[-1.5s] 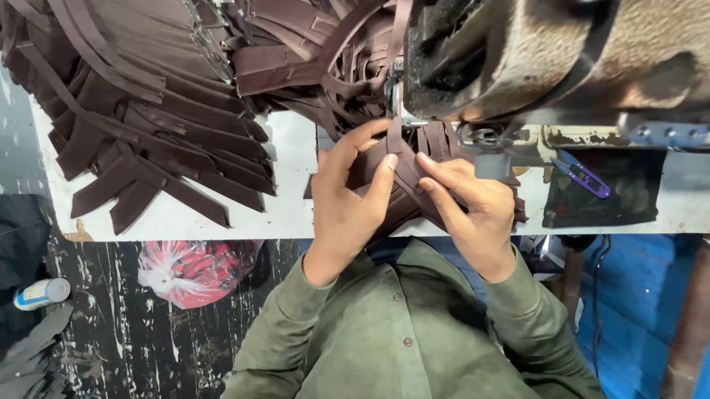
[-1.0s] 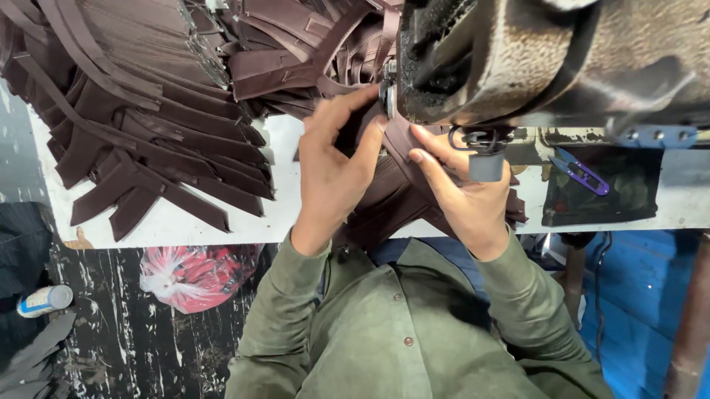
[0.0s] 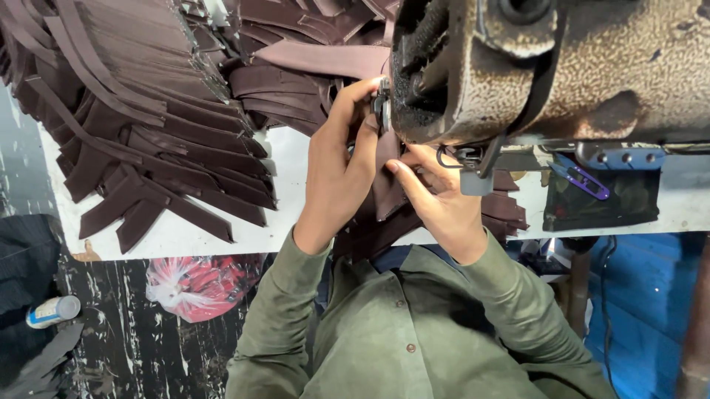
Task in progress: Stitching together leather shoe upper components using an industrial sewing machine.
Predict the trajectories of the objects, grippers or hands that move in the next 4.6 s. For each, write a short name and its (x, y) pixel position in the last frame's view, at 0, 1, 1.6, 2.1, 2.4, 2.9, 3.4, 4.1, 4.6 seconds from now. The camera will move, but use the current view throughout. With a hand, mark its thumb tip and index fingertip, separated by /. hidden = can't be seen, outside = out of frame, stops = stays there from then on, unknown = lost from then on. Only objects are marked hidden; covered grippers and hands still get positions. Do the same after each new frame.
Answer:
brown leather shoe upper piece: (384, 116) (330, 119) (356, 108) (377, 155) (376, 151) (378, 124) (343, 81) (320, 75) (320, 75)
brown leather shoe upper piece: hidden hidden hidden hidden hidden (410, 213) (421, 194) (404, 199) (390, 195)
left hand: (369, 119)/(378, 81) (364, 132)/(362, 110) (359, 124)/(362, 88) (360, 169)/(355, 128) (362, 163)/(362, 130) (366, 161)/(360, 129) (371, 168)/(365, 140) (371, 167)/(363, 129) (377, 178)/(362, 142)
right hand: (395, 170)/(399, 144) (434, 150)/(416, 131) (411, 157)/(419, 138) (389, 194)/(397, 149) (391, 190)/(396, 148) (428, 158)/(413, 143) (432, 222)/(436, 189) (403, 222)/(401, 197) (406, 209)/(400, 182)

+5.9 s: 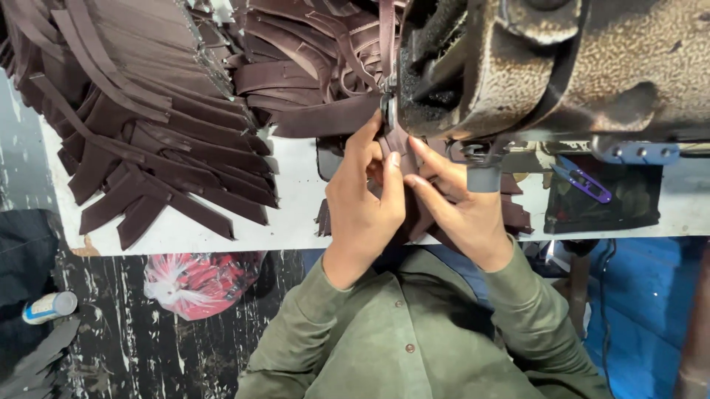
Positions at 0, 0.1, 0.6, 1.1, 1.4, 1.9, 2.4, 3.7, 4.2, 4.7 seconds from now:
brown leather shoe upper piece: (392, 133) (396, 127) (398, 101) (393, 106) (392, 107) (348, 108) (364, 104) (387, 116) (363, 71) (312, 74)
brown leather shoe upper piece: hidden hidden hidden hidden hidden hidden hidden (429, 216) (435, 199) (432, 203)
left hand: (392, 157)/(374, 112) (390, 149)/(378, 110) (384, 112)/(387, 84) (373, 117)/(395, 72) (378, 117)/(385, 82) (382, 133)/(372, 109) (361, 141)/(371, 99) (378, 157)/(372, 120) (385, 156)/(380, 130) (418, 211)/(414, 186)
right hand: (415, 183)/(417, 139) (412, 186)/(418, 138) (398, 171)/(413, 125) (400, 169)/(412, 131) (411, 166)/(415, 167) (437, 146)/(441, 137) (445, 152)/(428, 140) (434, 156)/(420, 148) (452, 210)/(461, 176) (433, 239)/(446, 207)

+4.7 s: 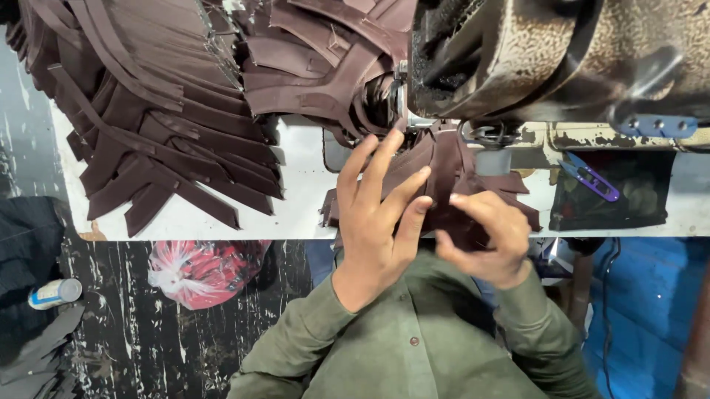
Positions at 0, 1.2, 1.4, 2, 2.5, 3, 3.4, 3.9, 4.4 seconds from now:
brown leather shoe upper piece: (442, 191) (407, 177) (402, 169) (401, 138) (401, 122) (404, 98) (399, 91) (358, 89) (360, 88)
left hand: (428, 197)/(424, 172) (391, 142)/(381, 117) (390, 166)/(383, 134) (387, 129)/(383, 101) (403, 145)/(382, 96) (393, 108)/(394, 66) (386, 98)/(397, 53) (378, 114)/(381, 92) (378, 115)/(374, 93)
right hand: (440, 228)/(455, 195) (420, 188)/(422, 160) (427, 182)/(422, 155) (423, 152)/(425, 124) (420, 165)/(426, 122) (409, 157)/(421, 114) (404, 144)/(403, 136) (422, 143)/(426, 124) (447, 140)/(437, 106)

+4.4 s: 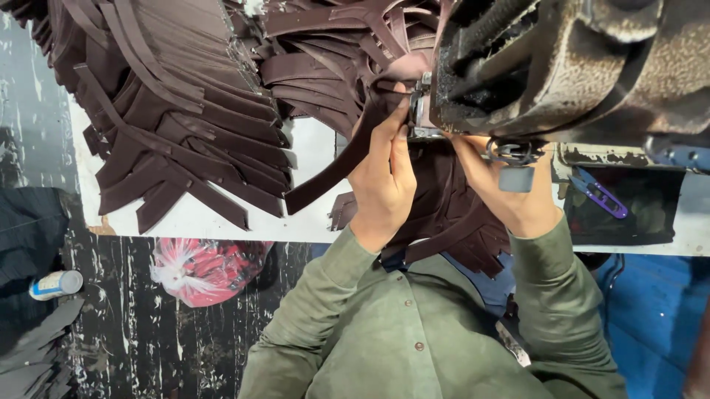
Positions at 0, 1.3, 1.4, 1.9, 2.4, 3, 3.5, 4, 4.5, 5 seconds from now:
brown leather shoe upper piece: (386, 98) (419, 145) (420, 143) (418, 125) (400, 77) (399, 74) (399, 65) (395, 55) (379, 55) hidden
brown leather shoe upper piece: hidden hidden hidden hidden hidden hidden hidden hidden (456, 211) (481, 229)
left hand: (402, 124)/(401, 103) (406, 157)/(391, 112) (410, 156)/(405, 111) (404, 151)/(403, 116) (410, 150)/(408, 114) (408, 170)/(411, 139) (406, 174)/(408, 145) (422, 184)/(418, 150) (444, 262)/(434, 216) (436, 237)/(428, 223)
right hand: (464, 151)/(457, 118) (420, 190)/(440, 143) (418, 189)/(436, 144) (437, 171)/(438, 159) (440, 165)/(445, 143) (429, 150)/(416, 148) (427, 149)/(418, 142) (430, 152)/(423, 142) (475, 247)/(490, 208) (629, 261)/(656, 245)

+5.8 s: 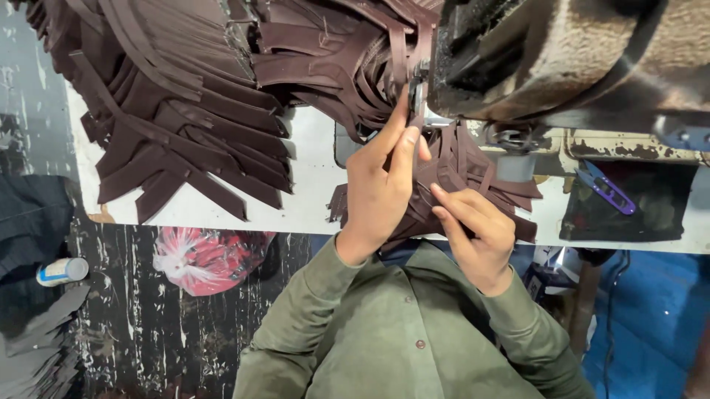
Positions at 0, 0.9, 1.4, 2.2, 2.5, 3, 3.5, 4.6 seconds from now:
brown leather shoe upper piece: (427, 183) (429, 121) (436, 104) (438, 74) (433, 74) (398, 73) (401, 66) (428, 108)
left hand: (411, 136)/(407, 89) (411, 114)/(409, 81) (418, 132)/(409, 89) (413, 84)/(429, 56) (412, 84)/(428, 55) (411, 115)/(408, 87) (433, 143)/(408, 96) (403, 135)/(402, 102)
right hand: (439, 208)/(437, 184) (441, 148)/(446, 119) (435, 166)/(445, 125) (422, 143)/(426, 131) (419, 139)/(428, 109) (453, 142)/(473, 144) (475, 128)/(516, 123) (430, 160)/(444, 115)

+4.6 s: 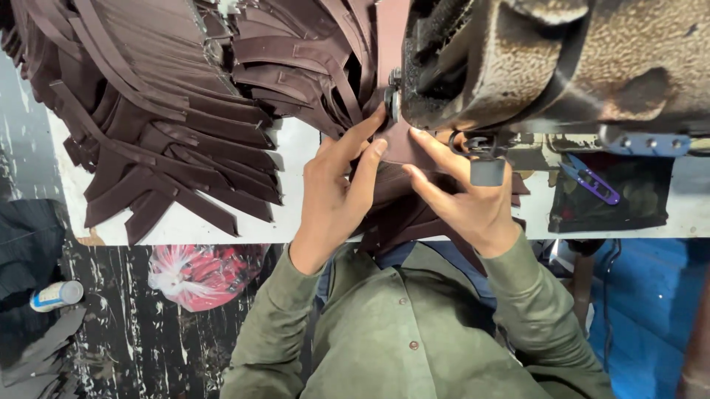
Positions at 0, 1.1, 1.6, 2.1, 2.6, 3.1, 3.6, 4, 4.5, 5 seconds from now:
brown leather shoe upper piece: (396, 127) (368, 53) (328, 41) (328, 41) (328, 41) (328, 41) (328, 41) (328, 41) hidden hidden
brown leather shoe upper piece: hidden hidden (434, 181) (419, 197) (406, 185) (400, 171) (398, 139) (397, 122) (400, 104) (395, 97)
left hand: (380, 147)/(377, 113) (398, 177)/(395, 142) (411, 181)/(404, 149) (397, 173)/(388, 127) (388, 136)/(383, 100) (387, 168)/(383, 132) (384, 127)/(378, 98) (402, 137)/(383, 94) (389, 115)/(389, 83) (379, 102)/(393, 63)
right hand: (409, 169)/(419, 125) (423, 160)/(407, 123) (425, 201)/(451, 153) (397, 230)/(414, 201) (411, 204)/(412, 178) (419, 183)/(417, 155) (420, 152)/(423, 126) (418, 158)/(424, 130) (406, 168)/(419, 127) (398, 159)/(408, 120)

